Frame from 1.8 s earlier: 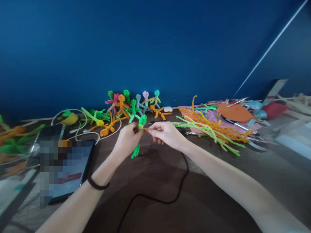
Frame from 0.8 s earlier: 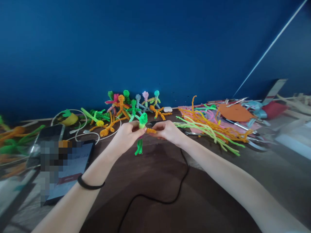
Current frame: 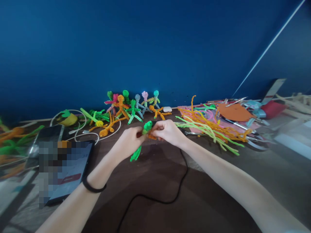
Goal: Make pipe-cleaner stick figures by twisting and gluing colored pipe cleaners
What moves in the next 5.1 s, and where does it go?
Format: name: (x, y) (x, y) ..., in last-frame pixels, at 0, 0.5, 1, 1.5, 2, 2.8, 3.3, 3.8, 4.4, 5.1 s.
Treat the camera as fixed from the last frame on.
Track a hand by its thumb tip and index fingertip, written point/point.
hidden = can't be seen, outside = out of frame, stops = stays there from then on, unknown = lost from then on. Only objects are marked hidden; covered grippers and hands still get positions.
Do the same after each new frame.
green pipe-cleaner figure with pink torso and orange arms: (142, 139) (143, 137) (143, 137) (142, 132) (144, 135) (146, 142) (145, 140) stops
left hand: (147, 135)/(146, 141) (145, 132)/(145, 136) (146, 131)/(143, 138) (145, 124)/(144, 132) (146, 129)/(147, 135) (150, 139)/(153, 142) (146, 136)/(147, 142) (146, 134)/(146, 141) (148, 133)/(149, 137) (151, 132)/(152, 132)
right hand: (152, 134)/(151, 135) (154, 131)/(152, 133) (149, 129)/(150, 132) (149, 131)/(145, 132) (151, 135)/(148, 132) (151, 135)/(153, 134) (150, 130)/(151, 129) (151, 132)/(147, 130) (154, 132)/(147, 137) (155, 133)/(148, 140)

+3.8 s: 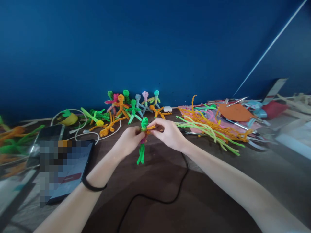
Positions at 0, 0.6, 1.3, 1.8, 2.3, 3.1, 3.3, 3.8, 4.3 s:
left hand: (146, 134)/(146, 140) (148, 133)/(149, 136) (151, 132)/(152, 131) (147, 128)/(148, 127) (150, 129)/(148, 132) (150, 129)/(149, 131) (150, 129)/(150, 130) (151, 133)/(149, 138) (149, 136)/(147, 136)
right hand: (152, 131)/(148, 130) (154, 131)/(148, 137) (156, 133)/(148, 139) (144, 134)/(149, 138) (144, 142)/(150, 145) (144, 143)/(150, 146) (147, 141)/(152, 144) (153, 135)/(154, 134) (149, 134)/(150, 130)

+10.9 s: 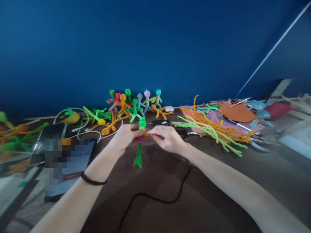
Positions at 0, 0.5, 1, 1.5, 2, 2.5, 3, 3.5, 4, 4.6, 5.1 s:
green pipe-cleaner figure with pink torso and orange arms: (141, 140) (141, 137) (140, 137) (141, 137) (143, 136) (142, 138) (133, 129) (147, 125) (145, 128) (145, 132) (144, 133)
left hand: (149, 130)/(145, 133) (149, 128)/(146, 131) (147, 130)/(141, 136) (147, 126)/(146, 131) (147, 125)/(148, 129) (148, 127)/(146, 135) (136, 119)/(132, 122) (139, 124)/(140, 124) (144, 126)/(145, 126) (148, 129)/(146, 128) (147, 129)/(148, 130)
right hand: (152, 135)/(147, 136) (149, 132)/(153, 132) (147, 136)/(149, 134) (148, 134)/(145, 133) (149, 134)/(148, 134) (149, 136)/(149, 137) (155, 126)/(153, 131) (148, 133)/(149, 140) (145, 134)/(145, 140) (148, 132)/(151, 137) (152, 128)/(152, 137)

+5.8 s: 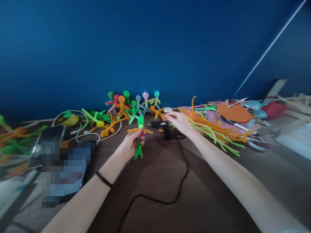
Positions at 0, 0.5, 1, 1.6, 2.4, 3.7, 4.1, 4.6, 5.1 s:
green pipe-cleaner figure with pink torso and orange arms: (140, 135) (141, 136) (140, 136) (138, 130) (134, 127) (143, 135) (146, 134) (148, 135) (150, 142)
orange pipe cleaner with bent tip: (192, 109) (194, 107) (200, 84) (170, 87) (148, 125) (148, 128) (151, 129) (153, 130) (154, 136)
left hand: (143, 130)/(144, 131) (143, 131)/(144, 131) (142, 129)/(143, 130) (138, 126)/(140, 124) (129, 123)/(134, 120) (142, 126)/(143, 126) (146, 127)/(147, 125) (148, 129)/(148, 127) (151, 136)/(152, 135)
right hand: (167, 117)/(164, 119) (191, 114)/(190, 111) (195, 100)/(195, 86) (178, 105)/(174, 104) (159, 128)/(155, 127) (148, 133)/(152, 140) (152, 131)/(156, 136) (151, 131)/(159, 135) (150, 132)/(161, 135)

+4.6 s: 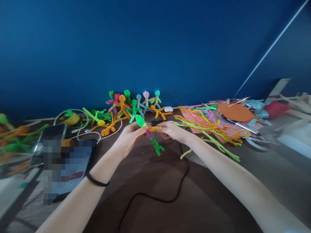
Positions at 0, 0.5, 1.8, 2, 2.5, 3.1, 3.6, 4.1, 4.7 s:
green pipe-cleaner figure with pink torso and orange arms: (149, 134) (151, 141) (152, 145) (152, 144) (151, 143) (147, 135) (148, 140) (149, 147) (147, 139)
orange pipe cleaner with bent tip: (154, 129) (155, 135) (155, 131) (154, 132) (153, 132) (148, 130) (154, 133) (154, 139) (150, 134)
left hand: (149, 127)/(149, 126) (152, 135)/(153, 134) (154, 139)/(154, 135) (153, 138)/(153, 136) (151, 137)/(151, 137) (146, 129)/(145, 125) (149, 134)/(150, 128) (150, 140)/(150, 135) (147, 134)/(143, 131)
right hand: (152, 130)/(159, 134) (151, 130)/(162, 134) (150, 136)/(151, 135) (150, 135)/(150, 135) (152, 133)/(149, 135) (151, 133)/(153, 135) (154, 135)/(154, 136) (153, 133)/(153, 136) (152, 136)/(153, 138)

